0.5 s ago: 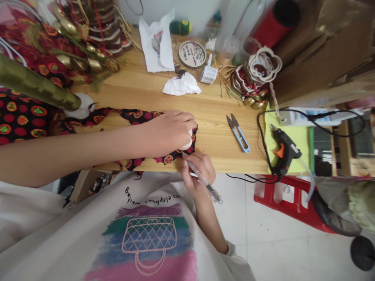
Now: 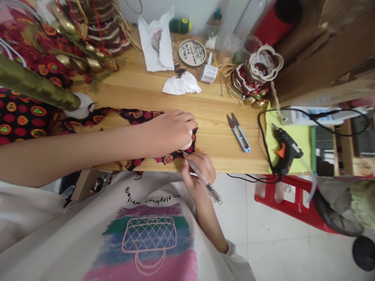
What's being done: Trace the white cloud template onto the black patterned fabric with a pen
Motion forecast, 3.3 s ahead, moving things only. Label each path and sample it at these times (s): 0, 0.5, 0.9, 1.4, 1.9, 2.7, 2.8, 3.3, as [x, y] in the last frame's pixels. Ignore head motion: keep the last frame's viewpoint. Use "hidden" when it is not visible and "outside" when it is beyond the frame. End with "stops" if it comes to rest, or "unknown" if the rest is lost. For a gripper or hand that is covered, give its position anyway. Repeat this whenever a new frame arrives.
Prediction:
clear plastic pen: [203, 179] [207, 178] [206, 179] [204, 178] [203, 179] [209, 177] [208, 177] [212, 175]

